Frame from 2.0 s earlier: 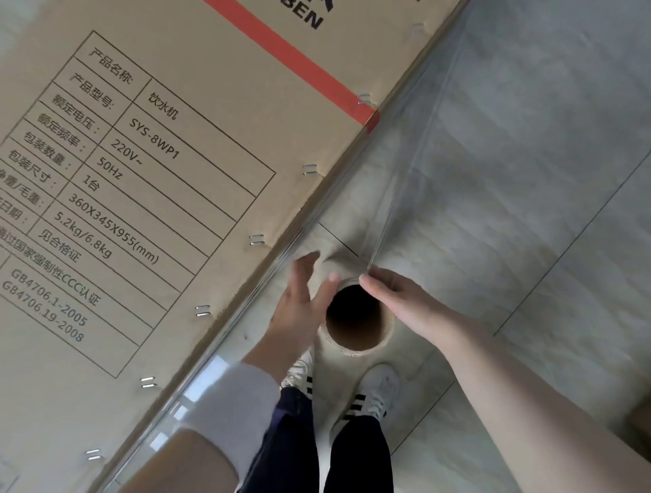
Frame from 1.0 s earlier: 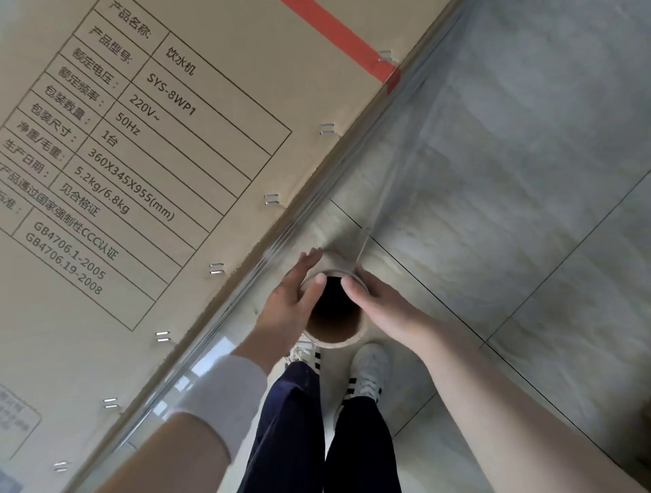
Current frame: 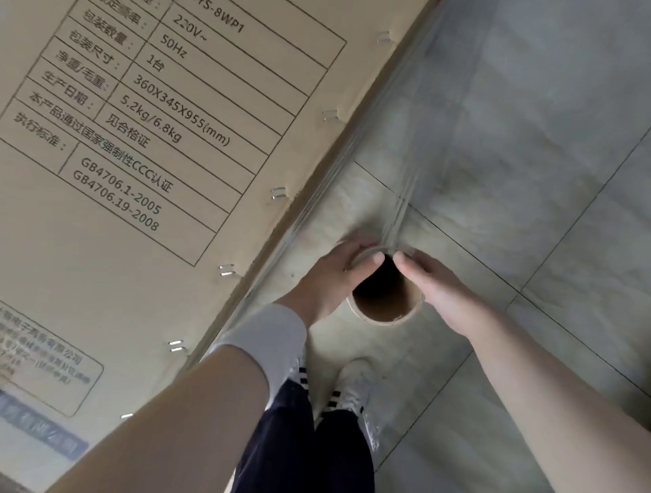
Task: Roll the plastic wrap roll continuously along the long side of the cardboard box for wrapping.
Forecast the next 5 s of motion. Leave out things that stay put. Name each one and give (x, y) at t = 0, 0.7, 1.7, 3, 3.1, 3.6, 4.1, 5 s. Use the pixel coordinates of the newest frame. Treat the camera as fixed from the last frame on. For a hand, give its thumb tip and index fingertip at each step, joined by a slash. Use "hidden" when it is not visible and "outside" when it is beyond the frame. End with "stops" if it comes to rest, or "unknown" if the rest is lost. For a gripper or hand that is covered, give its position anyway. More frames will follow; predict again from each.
plastic wrap roll on cardboard tube: (382, 282) (334, 314) (296, 358) (247, 418) (237, 437) (247, 451) (257, 455) (197, 478)
left hand: (382, 250)/(384, 237) (318, 280)/(308, 270) (288, 311)/(298, 292) (225, 378)/(247, 369) (197, 410)/(213, 388) (219, 431)/(230, 405) (264, 428)/(279, 402) (223, 440)/(236, 440)
right hand: (388, 246)/(377, 249) (332, 278)/(330, 283) (305, 335)/(303, 320) (266, 395)/(264, 387) (239, 412)/(247, 399) (266, 408)/(276, 386) outside/(291, 415) (210, 474)/(247, 414)

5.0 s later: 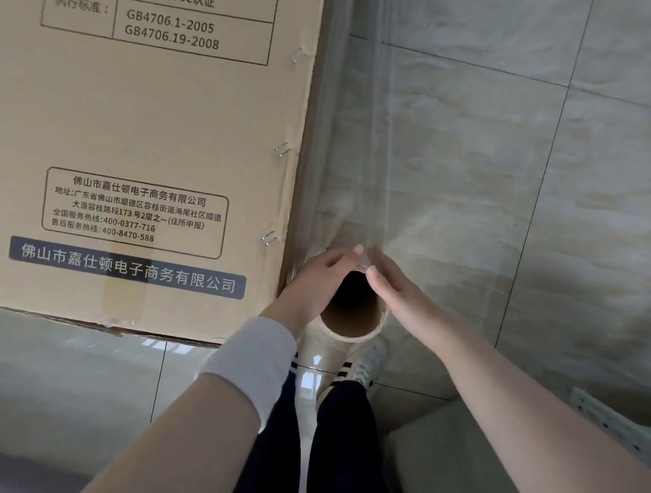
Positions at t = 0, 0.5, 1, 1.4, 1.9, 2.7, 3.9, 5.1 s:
plastic wrap roll on cardboard tube: (352, 295) (349, 343) (338, 348) (344, 358) (325, 389) (302, 404) (205, 407) (149, 387)
left hand: (360, 243)/(371, 250) (309, 326)/(322, 311) (306, 336)/(311, 332) (337, 325)/(352, 311) (295, 378)/(304, 363) (269, 388)/(292, 375) (192, 375)/(206, 362) (157, 377)/(157, 402)
right hand: (365, 262)/(367, 245) (339, 320)/(355, 278) (315, 337)/(354, 279) (337, 325)/(367, 284) (328, 381)/(338, 344) (311, 395)/(330, 363) (187, 393)/(246, 356) (164, 402)/(156, 402)

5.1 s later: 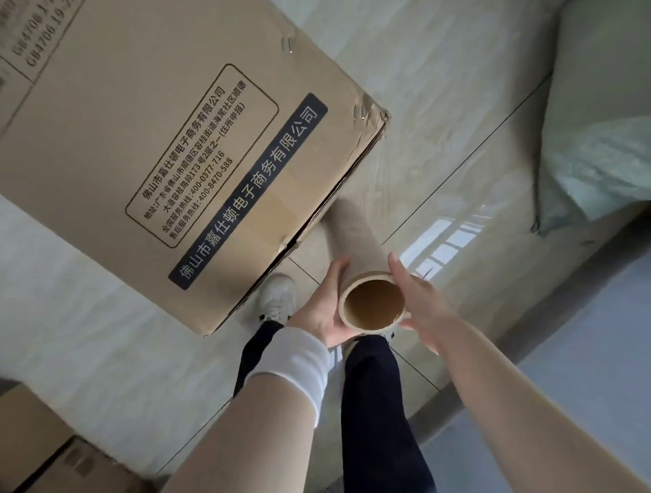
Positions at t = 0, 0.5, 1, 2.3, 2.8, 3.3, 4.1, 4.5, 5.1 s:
plastic wrap roll on cardboard tube: (362, 270) (350, 293) (344, 330) (306, 368) (289, 381) (254, 386) (218, 392) (223, 391) (180, 395)
left hand: (358, 258)/(379, 278) (364, 270)/(339, 271) (345, 299)/(355, 322) (278, 359)/(284, 358) (264, 363)/(278, 342) (233, 365)/(241, 342) (206, 370)/(198, 384) (221, 365)/(224, 376) (173, 377)/(187, 390)
right hand: (383, 252)/(379, 278) (340, 290)/(374, 275) (328, 313)/(355, 325) (296, 348)/(321, 327) (301, 364)/(318, 342) (253, 367)/(271, 349) (211, 389)/(246, 355) (237, 403)/(258, 378) (165, 393)/(206, 361)

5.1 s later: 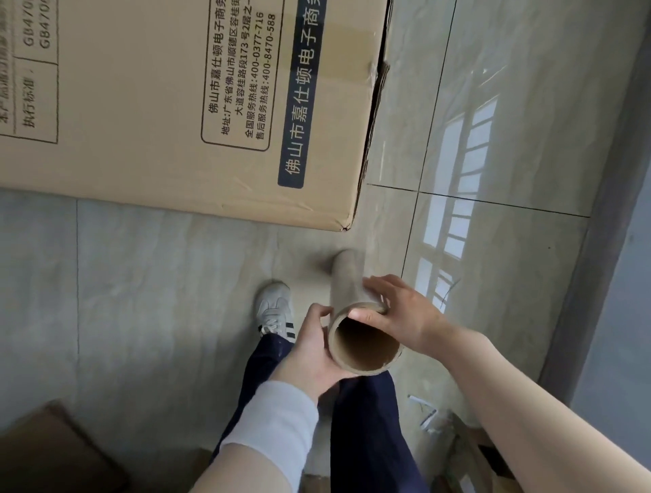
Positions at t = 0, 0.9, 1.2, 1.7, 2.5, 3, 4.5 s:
plastic wrap roll on cardboard tube: (359, 315) (310, 332) (305, 330) (261, 335) (201, 316) (179, 309) (65, 275)
left hand: (341, 305)/(359, 314) (295, 306)/(309, 318) (310, 301)/(312, 309) (248, 311)/(267, 326) (192, 290)/(209, 277) (210, 280)/(204, 303) (44, 239)/(79, 237)
right hand: (347, 309)/(359, 276) (307, 329)/(333, 300) (306, 328)/(339, 304) (247, 325)/(276, 320) (205, 309)/(245, 302) (171, 288)/(227, 288) (81, 257)/(132, 255)

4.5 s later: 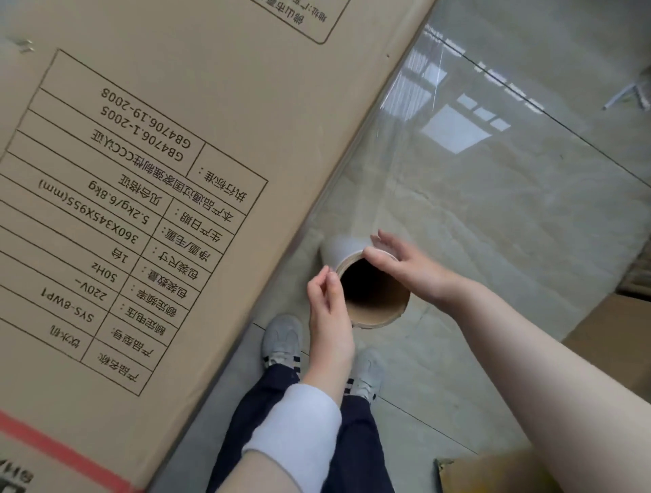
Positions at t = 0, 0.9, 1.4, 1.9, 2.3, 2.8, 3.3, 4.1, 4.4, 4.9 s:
plastic wrap roll on cardboard tube: (366, 283) (338, 320) (334, 327) (327, 363) (313, 357) (299, 395) (299, 404) (279, 433) (271, 442) (261, 484)
left hand: (331, 269)/(333, 261) (307, 319)/(306, 302) (314, 303)/(323, 283) (298, 355)/(295, 342) (305, 326)/(321, 305) (262, 409)/(270, 389) (294, 374)/(308, 345) (248, 391)/(252, 369) (258, 412)/(276, 388) (222, 478)/(234, 461)
right hand: (360, 251)/(365, 235) (340, 289)/(338, 297) (349, 305)/(329, 316) (298, 355)/(327, 320) (313, 331)/(318, 315) (306, 371)/(312, 347) (310, 387)/(330, 352) (277, 411)/(287, 382) (284, 432)/(272, 427) (250, 462)/(278, 427)

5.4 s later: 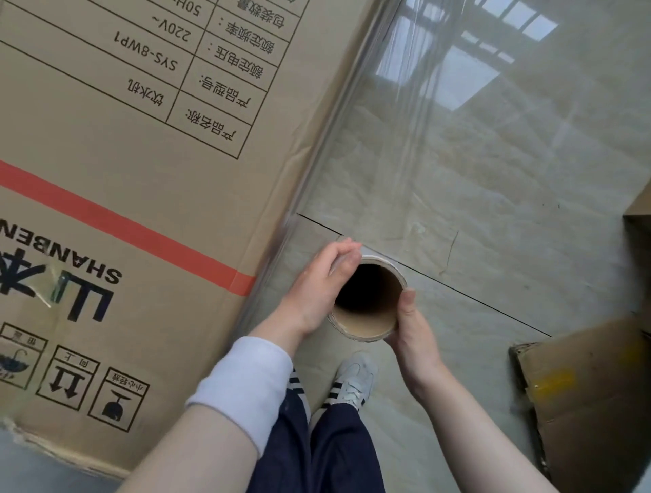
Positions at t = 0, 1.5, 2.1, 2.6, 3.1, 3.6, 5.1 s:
plastic wrap roll on cardboard tube: (366, 295) (328, 382) (317, 385) (285, 415) (266, 413) (268, 450) outside
left hand: (357, 251)/(365, 245) (286, 382)/(296, 351) (330, 337)/(337, 327) (237, 407)/(257, 381) (271, 359)/(277, 367) (244, 418)/(256, 396) (196, 468)/(207, 442)
right hand: (393, 285)/(361, 282) (317, 358)/(332, 328) (347, 384)/(340, 345) (265, 390)/(299, 339) (283, 411)/(304, 373) (276, 433)/(290, 401) (220, 478)/(226, 464)

